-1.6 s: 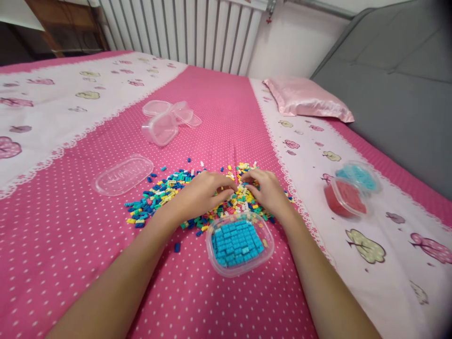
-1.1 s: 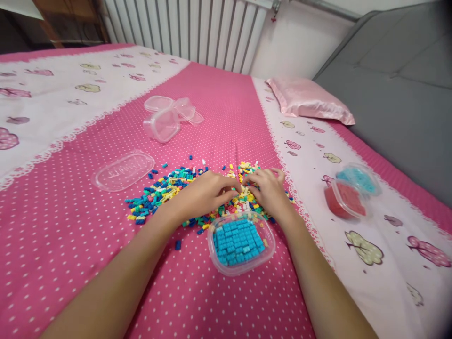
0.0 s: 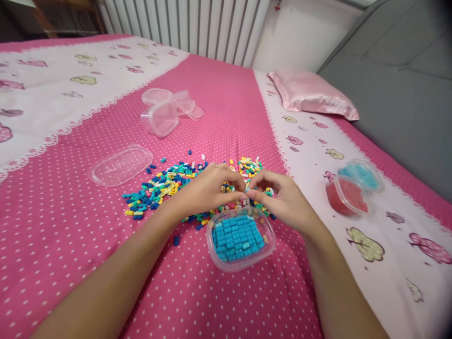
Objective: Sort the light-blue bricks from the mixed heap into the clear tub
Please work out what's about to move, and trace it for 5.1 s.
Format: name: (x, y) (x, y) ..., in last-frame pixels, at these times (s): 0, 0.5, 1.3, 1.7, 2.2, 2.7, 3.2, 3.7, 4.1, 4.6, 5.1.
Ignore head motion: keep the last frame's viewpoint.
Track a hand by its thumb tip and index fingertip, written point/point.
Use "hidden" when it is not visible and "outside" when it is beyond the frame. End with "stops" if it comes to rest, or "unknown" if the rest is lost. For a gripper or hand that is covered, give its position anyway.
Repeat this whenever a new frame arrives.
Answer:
pale light-blue brick: (247, 195) (246, 200) (242, 225) stops
left hand: (247, 197)/(244, 194) (245, 206)/(241, 208) (237, 210)/(238, 211) stops
right hand: (246, 191)/(249, 192) (251, 199)/(247, 199) (245, 227)/(248, 229) (244, 229)/(247, 230) (245, 228)/(248, 230) (245, 228)/(247, 229) (246, 229)/(245, 228) (246, 228)/(247, 230) (246, 228)/(245, 229) (256, 223)/(254, 219) (249, 224)/(247, 225)

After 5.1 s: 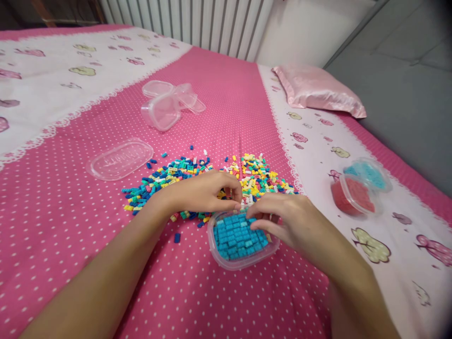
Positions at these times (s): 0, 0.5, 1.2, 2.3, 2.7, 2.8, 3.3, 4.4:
left hand: (238, 208)/(238, 208) (239, 208)/(238, 208) (238, 208)/(237, 208) (239, 205)/(236, 207) (237, 188)/(234, 191) (237, 188)/(241, 187) (237, 193)/(244, 191) (238, 195)/(244, 191)
right hand: (252, 222)/(250, 223) (263, 211)/(251, 218) (259, 224)/(248, 221) (261, 212)/(260, 216) (272, 171)/(259, 162) (266, 172)/(256, 160) (274, 172)/(265, 168) (270, 170)/(263, 170)

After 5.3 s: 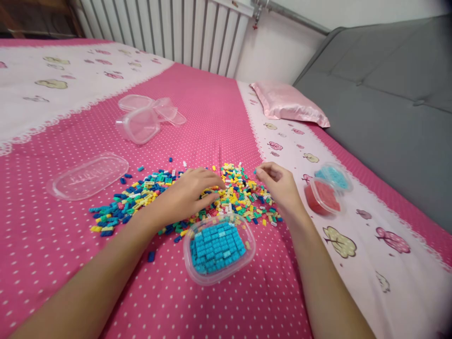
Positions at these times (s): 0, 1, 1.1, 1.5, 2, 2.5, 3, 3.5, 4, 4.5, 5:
small light-blue brick: (256, 172) (229, 189) (226, 191) (225, 198) (225, 206) (236, 218) (235, 228) (235, 227) (234, 229) hidden hidden
left hand: (222, 197)/(225, 191) (220, 195)/(219, 192) (219, 195)/(219, 192) (218, 200)/(221, 199) (221, 208)/(220, 204) (229, 218)/(219, 205) (228, 218)/(217, 208) (228, 218)/(217, 208) (227, 218)/(217, 207) (227, 212)/(216, 206) (221, 203)/(213, 202)
right hand: (255, 171)/(254, 173) (231, 194)/(225, 188) (231, 194)/(225, 190) (231, 197)/(224, 198) (230, 206)/(224, 206) (241, 218)/(237, 221) (246, 229)/(239, 233) (244, 229)/(240, 234) (244, 231)/(241, 237) (248, 211)/(232, 208) (215, 238)/(210, 241)

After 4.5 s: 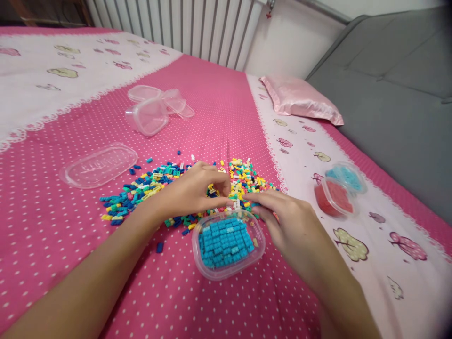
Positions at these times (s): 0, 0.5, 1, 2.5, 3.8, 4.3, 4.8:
small light-blue brick: hidden hidden hidden hidden hidden (211, 207) (236, 211)
left hand: (236, 207)/(224, 200) (230, 198)/(222, 196) (228, 193)/(221, 194) (152, 173)/(161, 169) (144, 222)/(152, 223) (209, 209)/(211, 208) (220, 209)/(222, 205)
right hand: (258, 207)/(241, 203) (223, 232)/(219, 235) (218, 242)/(213, 252) (259, 185)/(258, 186) (257, 186)/(254, 186) unknown

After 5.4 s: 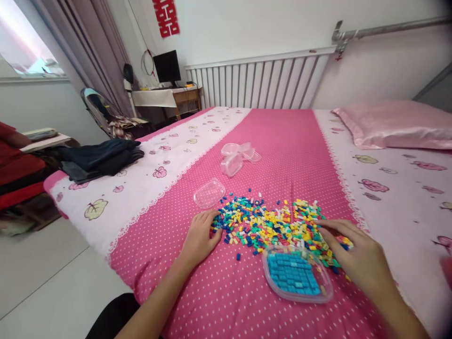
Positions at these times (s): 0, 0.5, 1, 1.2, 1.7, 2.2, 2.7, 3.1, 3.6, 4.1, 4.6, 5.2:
small light-blue brick: (316, 224) (313, 227) (291, 246) (295, 255) (285, 260) (285, 266) hidden hidden hidden hidden hidden hidden
light-blue oblong brick: hidden hidden hidden hidden (292, 207) (297, 211) (301, 231) (301, 244) (299, 247) (295, 256) (295, 258) (291, 259)
left hand: (220, 227)/(221, 214) (219, 220)/(221, 216) (222, 215)/(224, 215) (272, 216)/(273, 215) (299, 212)/(301, 210) (303, 218)/(306, 216) (305, 241)/(309, 236) (305, 250)/(315, 231) (292, 232)/(298, 218) (294, 233)/(298, 226) stops
right hand: (321, 229)/(316, 225) (319, 230)/(311, 225) (299, 247)/(292, 249) (303, 255)/(295, 254) (294, 255)/(286, 264) (293, 262)/(288, 268) (310, 247)/(310, 240) (307, 248)/(297, 243) (305, 246)/(296, 247) (302, 258)/(294, 254) (305, 260)/(294, 256) (302, 261)/(295, 260)

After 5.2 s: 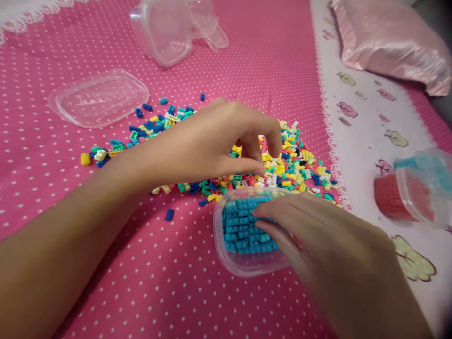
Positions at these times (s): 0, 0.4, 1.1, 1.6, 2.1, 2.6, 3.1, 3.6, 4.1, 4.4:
left hand: (266, 172)/(274, 162) (264, 172)/(272, 162) (283, 197)/(294, 177) (280, 200)/(271, 193) (266, 223)/(241, 223) (266, 220)/(245, 225) (266, 214)/(243, 222) (267, 168)/(245, 180) (262, 135)/(239, 146) (168, 125)/(178, 129)
right hand: (271, 221)/(257, 218) (272, 219)/(256, 221) (283, 193)/(269, 184) (288, 213)/(281, 215) (286, 215)/(273, 228) (285, 217)/(276, 233) (281, 215)/(275, 232) (263, 222)/(256, 220) (271, 206)/(270, 211) (302, 168)/(299, 171)

